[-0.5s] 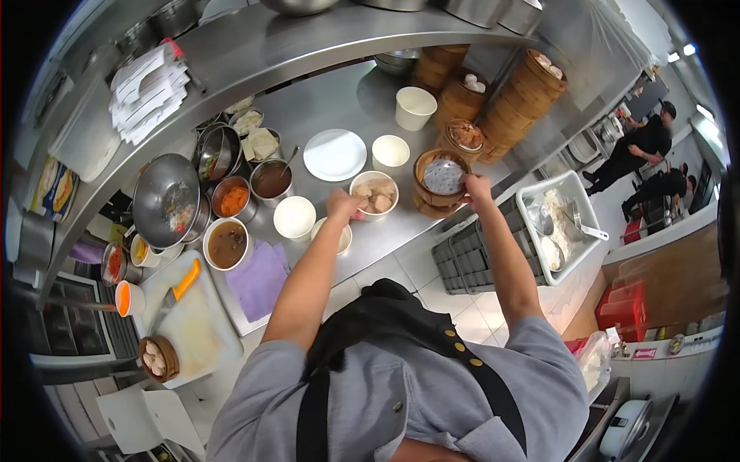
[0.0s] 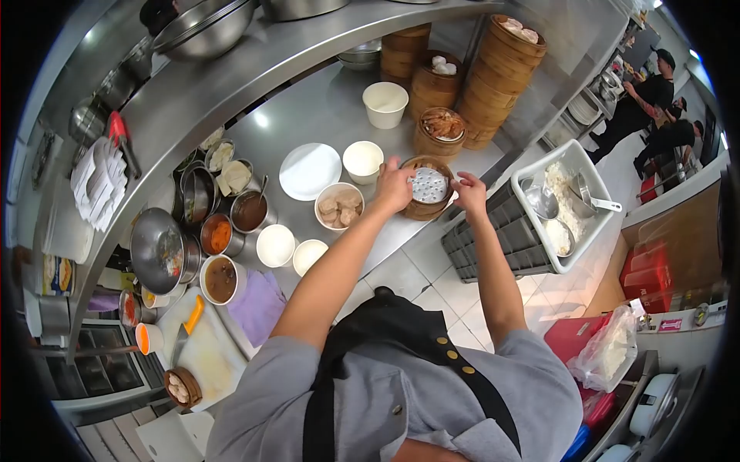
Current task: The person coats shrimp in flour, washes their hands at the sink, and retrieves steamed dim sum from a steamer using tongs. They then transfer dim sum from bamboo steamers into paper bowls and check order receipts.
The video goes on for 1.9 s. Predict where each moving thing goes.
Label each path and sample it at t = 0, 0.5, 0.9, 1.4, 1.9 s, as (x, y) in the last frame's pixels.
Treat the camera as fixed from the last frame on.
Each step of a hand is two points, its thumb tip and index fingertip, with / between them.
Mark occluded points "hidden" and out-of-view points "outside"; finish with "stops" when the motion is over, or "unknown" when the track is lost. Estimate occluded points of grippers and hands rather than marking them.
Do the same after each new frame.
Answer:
empty bamboo steamer stack with perforated liner: (427, 188) (432, 189) (442, 191) (481, 163) (481, 161)
left hand: (408, 185)/(411, 174) (413, 179)/(406, 178) (426, 177)/(408, 174) (466, 160)/(448, 158) (431, 239)/(430, 236)
right hand: (452, 181)/(459, 175) (463, 184)/(453, 187) (472, 187)/(466, 186) (509, 157)/(499, 157) (509, 161)/(495, 155)

